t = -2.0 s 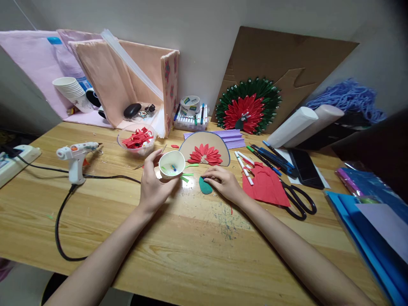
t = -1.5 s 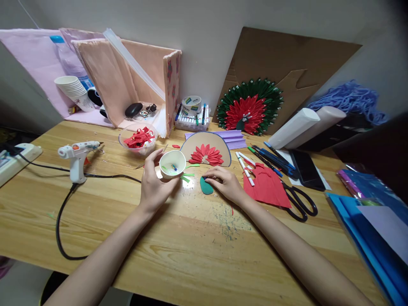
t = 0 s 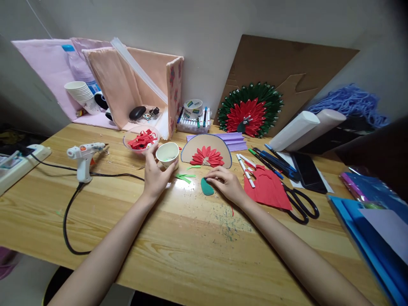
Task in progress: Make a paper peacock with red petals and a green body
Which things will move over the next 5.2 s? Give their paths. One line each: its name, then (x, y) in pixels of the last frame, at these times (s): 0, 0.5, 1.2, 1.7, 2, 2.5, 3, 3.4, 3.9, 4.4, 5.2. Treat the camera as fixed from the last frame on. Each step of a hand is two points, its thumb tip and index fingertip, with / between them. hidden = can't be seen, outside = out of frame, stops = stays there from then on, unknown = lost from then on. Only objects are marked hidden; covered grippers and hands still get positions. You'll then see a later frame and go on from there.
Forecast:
white paper cup: (168, 156) (183, 162) (175, 132) (178, 133) stops
white marker with green tip: (247, 161) (247, 161) (247, 161) (247, 161) (247, 161) (247, 161) (247, 161) (247, 161) (247, 161) (247, 161) (264, 152)
left hand: (177, 162)/(160, 143) (186, 172)/(175, 148) (184, 138)/(171, 121) (183, 137)/(173, 126) (185, 137)/(172, 124) (176, 154)/(174, 151) (166, 166)/(167, 173) (168, 168)/(168, 177) (190, 187)/(191, 188) (214, 181)/(216, 177) (208, 184)/(212, 179)
right hand: (208, 179)/(205, 179) (212, 179)/(213, 179) (211, 180)/(211, 180) (213, 177)/(211, 177) (214, 175)/(212, 176) (212, 175)/(212, 175) (195, 146)/(195, 147) (201, 129)/(197, 130) (274, 158)/(269, 161) (269, 172)/(266, 171) (285, 140)/(276, 144)

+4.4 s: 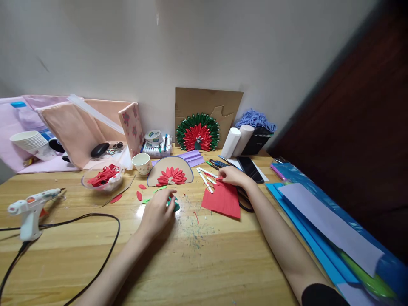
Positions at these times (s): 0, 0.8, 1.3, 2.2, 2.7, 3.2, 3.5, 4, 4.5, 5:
white marker with dark tip: (209, 179) (209, 179) (207, 182) (195, 199) (193, 210) (223, 224) (226, 203) (190, 192) (192, 193) (193, 194)
white marker with green tip: (208, 173) (210, 164) (207, 172) (207, 172) (207, 195) (208, 226) (211, 203) (214, 174) stops
left hand: (173, 198)/(176, 194) (170, 203)/(174, 197) (170, 203)/(173, 195) (186, 216)/(188, 225) (179, 236)/(166, 245) (172, 208)/(167, 199) (177, 210)/(171, 199) (177, 215)/(172, 202) stops
right hand: (221, 179)/(219, 178) (217, 154)/(216, 157) (214, 175)/(214, 176) (178, 206)/(184, 210) (182, 216)/(182, 228) (210, 236)/(213, 226) (215, 200)/(220, 202) (176, 192)/(177, 192) (173, 195)/(182, 199) (174, 195)/(182, 199)

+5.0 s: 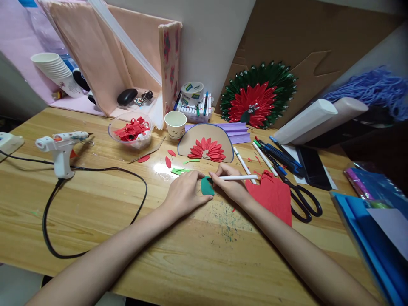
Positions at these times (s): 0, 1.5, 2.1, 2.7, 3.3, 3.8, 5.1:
white paper cup: (175, 124) (175, 124) (175, 124) (175, 124) (175, 124) (175, 124) (188, 131)
white marker with dark tip: (235, 178) (236, 177) (236, 177) (243, 173) (226, 180) (222, 186) (250, 165)
left hand: (210, 196)/(206, 178) (211, 196)/(205, 178) (211, 196)/(206, 179) (210, 195)/(203, 175) (215, 201)/(210, 170) (194, 191)/(206, 166) (189, 142)/(184, 119)
right hand: (210, 173)/(219, 180) (210, 173)/(219, 180) (209, 173)/(219, 180) (222, 162)/(225, 164) (211, 183)/(211, 182) (207, 190)/(204, 189) (260, 149)/(246, 146)

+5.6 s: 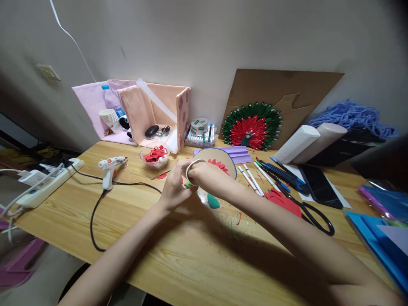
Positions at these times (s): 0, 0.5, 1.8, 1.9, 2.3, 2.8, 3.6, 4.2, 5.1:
white paper cup: (191, 173) (192, 178) (183, 169) (182, 168) (180, 169) (180, 169) (182, 159) stops
left hand: (195, 182)/(194, 163) (198, 186)/(198, 167) (188, 176)/(180, 161) (187, 176)/(178, 161) (186, 176)/(176, 161) (187, 177)/(176, 161) (188, 164)/(179, 153) (188, 175)/(201, 177) (60, 239)/(43, 251)

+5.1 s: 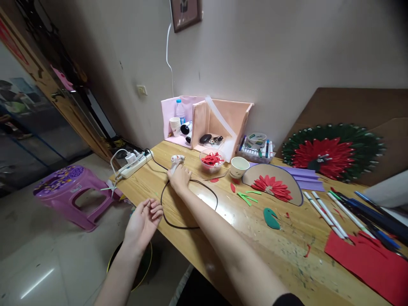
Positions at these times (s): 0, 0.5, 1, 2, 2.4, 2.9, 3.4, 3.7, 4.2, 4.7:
white hot glue gun: (176, 163) (232, 171) (340, 225) (313, 213) (313, 213) (313, 213) (312, 215) (312, 215) stops
left hand: (154, 200)/(149, 203) (183, 178)/(183, 186) (273, 210)/(269, 208) (266, 213)/(268, 215) (267, 215)/(269, 216) (269, 219)/(272, 218) stops
right hand: (169, 169)/(177, 168) (228, 181)/(222, 182) (327, 230)/(327, 252) (314, 225)/(309, 231) (313, 223)/(316, 235) (314, 224)/(319, 238) (312, 224)/(321, 240) (312, 224)/(318, 239) (316, 226)/(325, 243) (315, 225)/(324, 240)

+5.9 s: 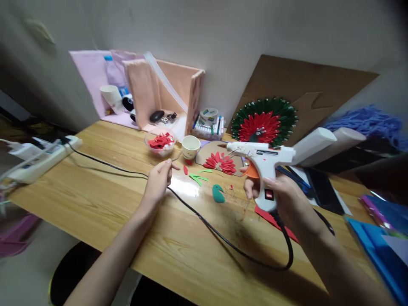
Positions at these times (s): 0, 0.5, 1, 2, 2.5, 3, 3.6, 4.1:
white hot glue gun: (263, 165) (109, 145) stops
left hand: (173, 160)/(178, 170) (49, 194)/(70, 184) (95, 177)/(122, 169) (202, 158)/(221, 157) (216, 174)/(216, 172) (212, 173)/(211, 171) (213, 173)/(214, 171) (218, 173)/(217, 177)
right hand: (263, 176)/(254, 193) (95, 154)/(101, 152) (128, 158)/(129, 160) (211, 176)/(208, 177) (218, 171)/(212, 171) (215, 169)/(210, 169) (216, 170)/(217, 171) (221, 172)/(217, 172)

